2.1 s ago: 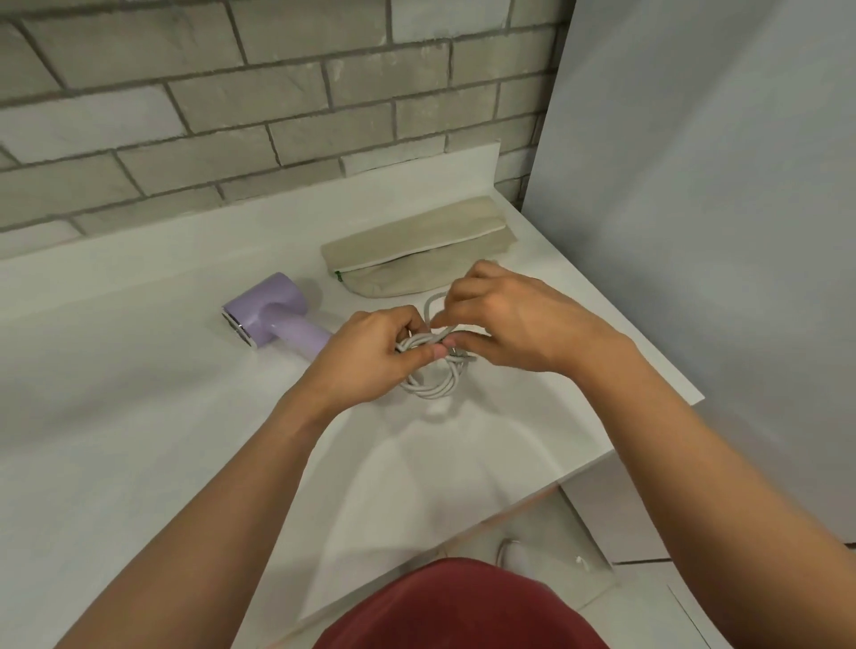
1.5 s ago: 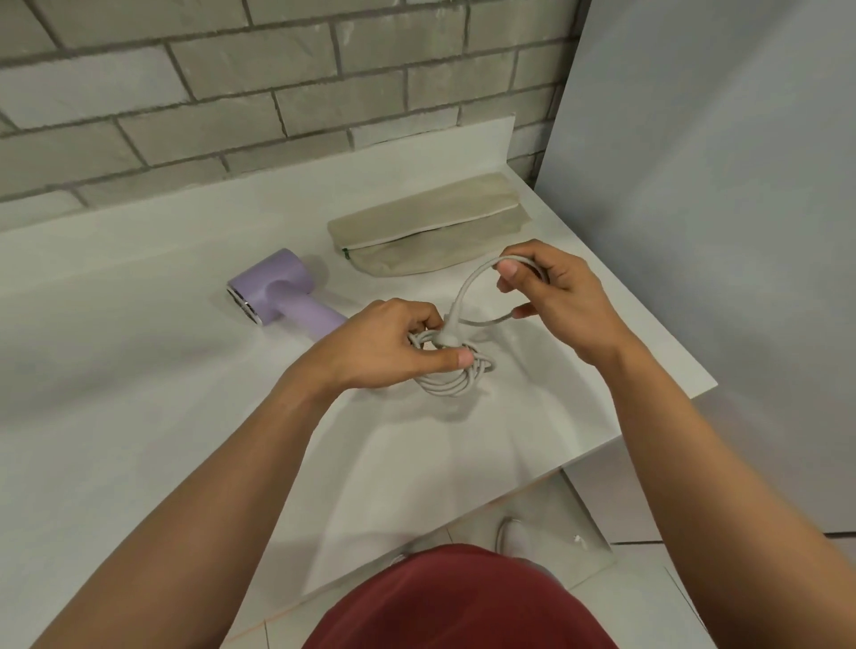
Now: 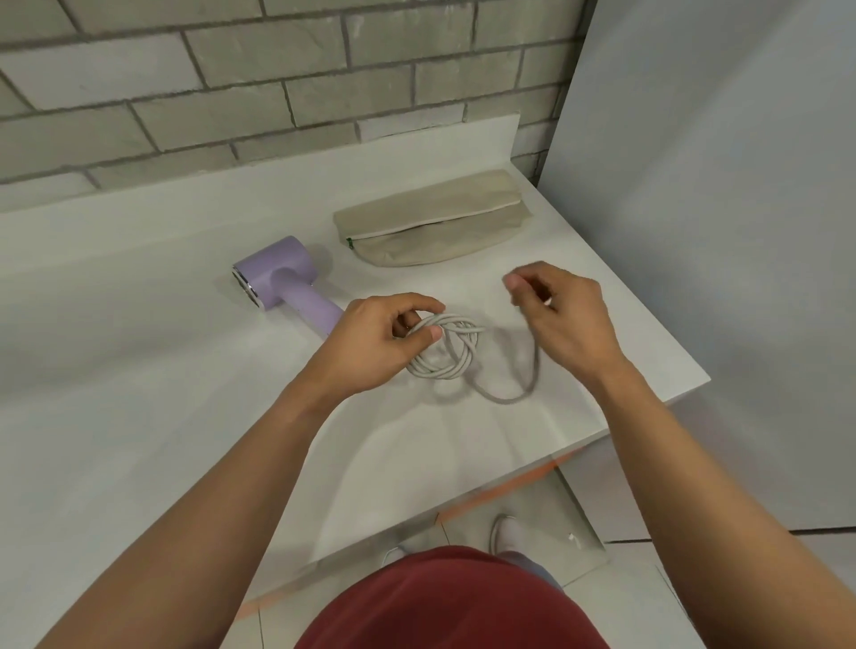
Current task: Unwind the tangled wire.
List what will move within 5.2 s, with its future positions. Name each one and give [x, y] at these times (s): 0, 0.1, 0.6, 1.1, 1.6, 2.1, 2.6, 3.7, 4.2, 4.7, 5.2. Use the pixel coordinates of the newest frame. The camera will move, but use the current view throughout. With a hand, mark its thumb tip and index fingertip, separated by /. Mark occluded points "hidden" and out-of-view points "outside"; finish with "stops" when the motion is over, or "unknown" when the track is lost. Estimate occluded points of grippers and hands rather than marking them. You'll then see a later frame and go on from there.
grey power cord with plug: [445, 347] [447, 343] [436, 326] [438, 323] [436, 323] [440, 315] [441, 322] [432, 322] [431, 333] [434, 326] [428, 330]
left hand: [438, 327]/[443, 310] [440, 322]/[443, 309] [429, 308]/[441, 286] [447, 312]/[440, 315] [449, 299]/[423, 317] [448, 301]/[439, 295] [450, 303]/[443, 307] [443, 306]/[437, 313] [450, 313]/[443, 316] [423, 300]/[438, 301] [413, 288]/[426, 305]
right hand: [514, 278]/[508, 283] [463, 300]/[459, 305] [446, 308]/[456, 300] [517, 267]/[514, 271] [445, 293]/[435, 269] [518, 235]/[509, 231] [463, 296]/[455, 273] [530, 214]/[520, 213] [451, 297]/[444, 289] [549, 248]/[537, 245] [571, 319]/[557, 331]

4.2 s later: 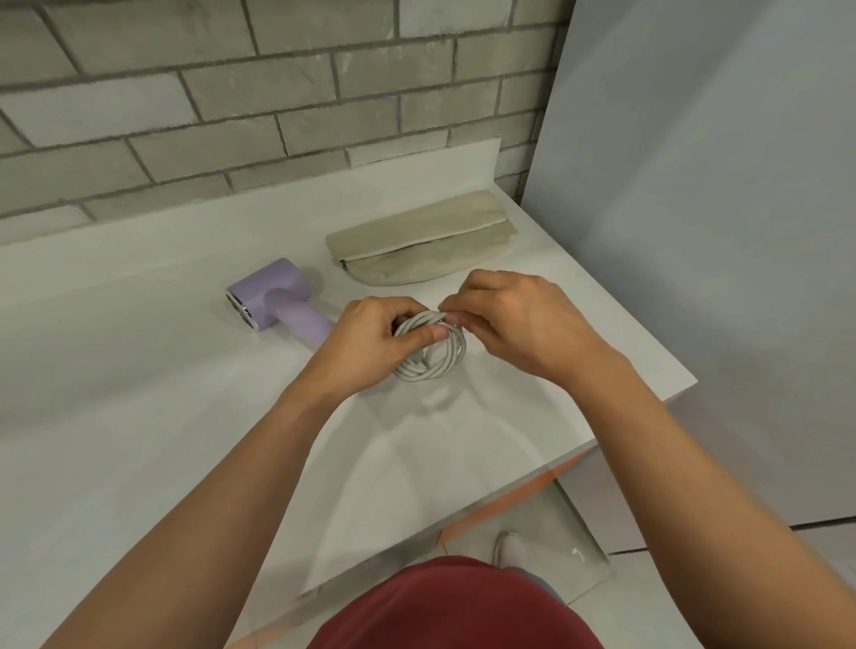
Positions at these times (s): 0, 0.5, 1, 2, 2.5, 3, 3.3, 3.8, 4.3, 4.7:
grey power cord with plug: [429, 347] [432, 340] [425, 344] [411, 344] [420, 325] [410, 321] [400, 322] [401, 322] [399, 317] [404, 310]
left hand: [446, 326]/[440, 330] [420, 315]/[435, 315] [410, 304]/[424, 319] [414, 324]/[408, 303] [416, 287]/[435, 290] [428, 315]/[419, 303] [389, 288]/[404, 298] [378, 288]/[394, 290] [357, 279]/[391, 251] [366, 239]/[362, 243]
right hand: [447, 311]/[440, 304] [537, 261]/[526, 259] [561, 329]/[549, 341] [439, 355]/[423, 306] [455, 320]/[441, 307] [423, 308]/[416, 286] [413, 303]/[418, 319] [409, 306]/[410, 314] [406, 304]/[410, 321] [409, 296]/[398, 303]

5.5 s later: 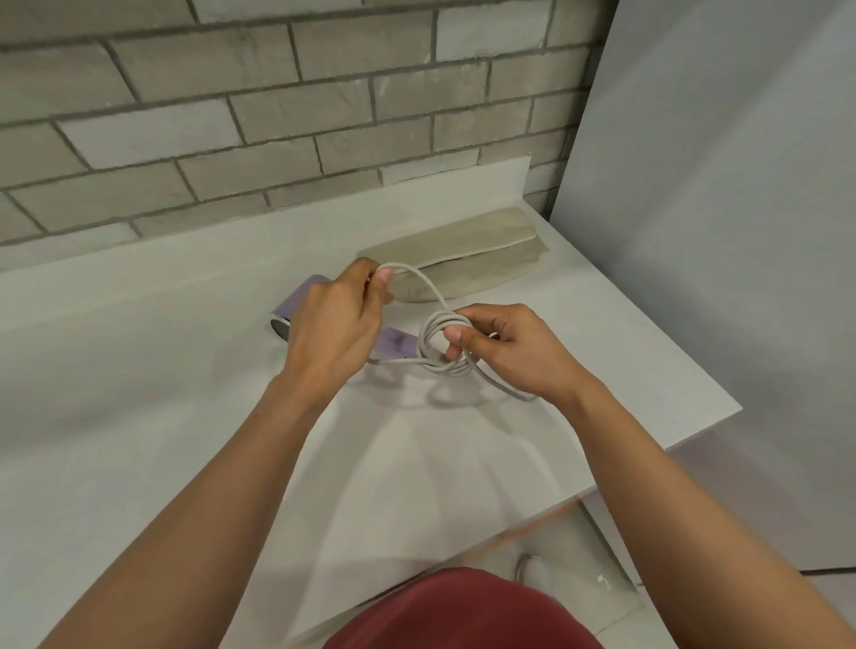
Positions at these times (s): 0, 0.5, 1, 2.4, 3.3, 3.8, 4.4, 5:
grey power cord with plug: [444, 341] [444, 339] [438, 342] [447, 341] [446, 334] [463, 347] [471, 351] [461, 350]
left hand: [382, 266]/[382, 283] [412, 279]/[393, 283] [418, 310]/[437, 271] [424, 279]/[410, 280] [404, 282]/[399, 288] [330, 341]/[351, 334] [368, 415]/[385, 416] [442, 465]/[445, 465]
right hand: [453, 328]/[448, 346] [451, 325]/[440, 333] [445, 330]/[447, 351] [456, 328]/[442, 330] [458, 317]/[443, 314] [481, 326]/[473, 316] [496, 324]/[480, 311] [484, 338]/[473, 324]

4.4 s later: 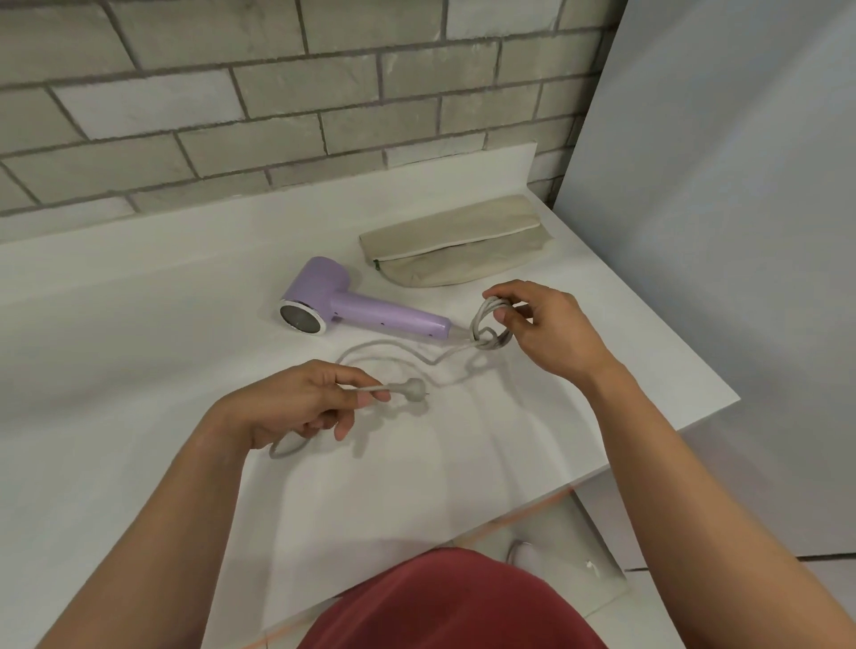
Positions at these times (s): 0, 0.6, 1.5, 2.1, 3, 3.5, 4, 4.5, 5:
grey power cord with plug: [477, 335] [467, 334] [465, 338] [471, 315] [452, 332] [447, 340] [449, 324] [455, 329] [466, 332]
left hand: [374, 397]/[391, 397] [446, 448]/[448, 449] [425, 330]/[430, 304] [452, 299]/[457, 297] [457, 313]/[468, 314] [432, 300]/[446, 326] [416, 290]/[428, 297] [426, 269]/[429, 282] [447, 294]/[464, 291]
right hand: [503, 309]/[487, 295] [491, 322]/[481, 308] [481, 342]/[499, 330] [511, 283]/[505, 294] [473, 314]/[470, 284] [463, 319]/[462, 318] [464, 309]/[461, 301] [469, 308]/[461, 314] [470, 315]/[457, 307]

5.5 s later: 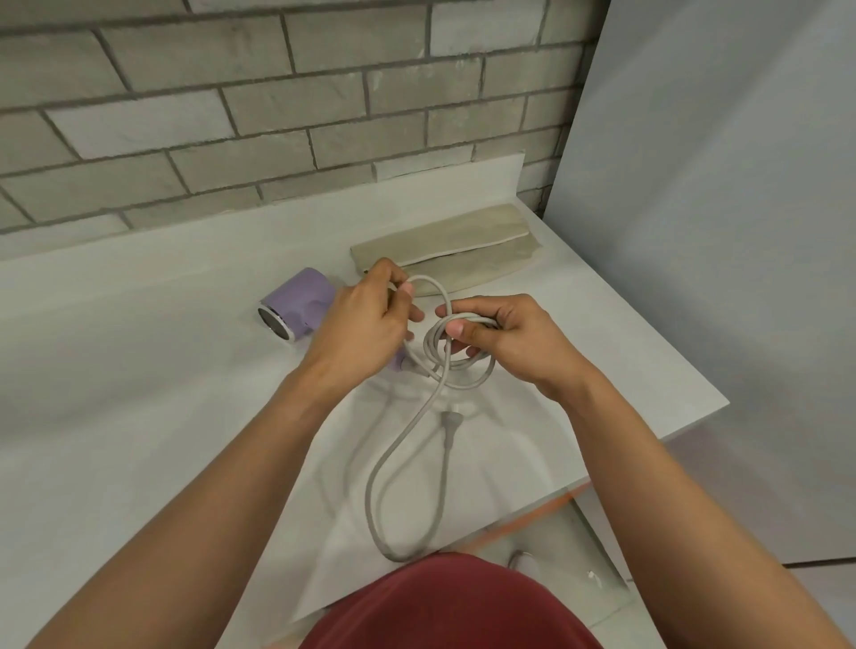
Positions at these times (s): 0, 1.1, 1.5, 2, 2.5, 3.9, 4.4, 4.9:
grey power cord with plug: [452, 348] [455, 332] [466, 327] [466, 327] [464, 328] [470, 323] [486, 319] [480, 330]
left hand: [408, 281]/[408, 286] [424, 308]/[423, 302] [384, 273]/[384, 283] [418, 274]/[414, 283] [435, 302]/[444, 283] [418, 284]/[429, 231] [346, 270]/[357, 274] [395, 397]/[398, 403]
right hand: [450, 324]/[438, 311] [450, 313]/[431, 299] [466, 305]/[451, 303] [465, 306]/[450, 298] [462, 311]/[451, 312] [468, 301]/[453, 293] [499, 283]/[489, 283] [493, 281]/[483, 280]

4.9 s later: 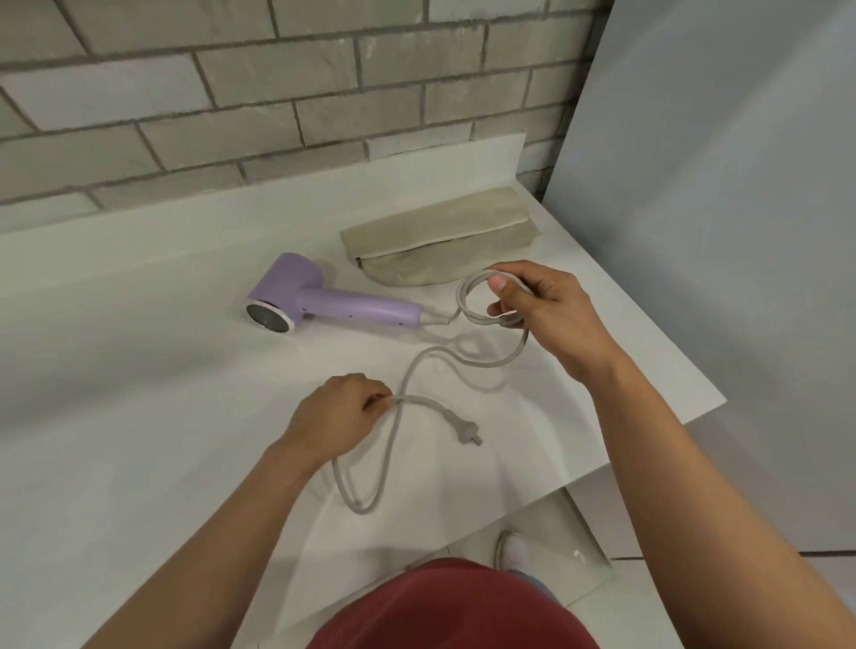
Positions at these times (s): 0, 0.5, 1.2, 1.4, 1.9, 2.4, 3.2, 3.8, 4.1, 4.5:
grey power cord with plug: [479, 328] [459, 324] [437, 301] [434, 320] [441, 319] [444, 313] [451, 307] [459, 310] [457, 307] [459, 302]
left hand: [388, 395]/[392, 400] [458, 308]/[464, 274] [410, 294]/[439, 257] [427, 300]/[453, 281] [445, 292]/[455, 275] [434, 295]/[440, 274] [395, 259]/[401, 227] [434, 228]/[411, 241] [380, 218]/[383, 246] [450, 258]/[442, 244]
right hand: [494, 278]/[483, 276] [461, 308]/[448, 284] [474, 292]/[470, 273] [457, 297]/[463, 287] [467, 302]/[470, 297] [472, 289]/[468, 286] [468, 286]/[459, 287] [468, 285]/[459, 279] [469, 279]/[459, 272] [465, 276]/[452, 267]

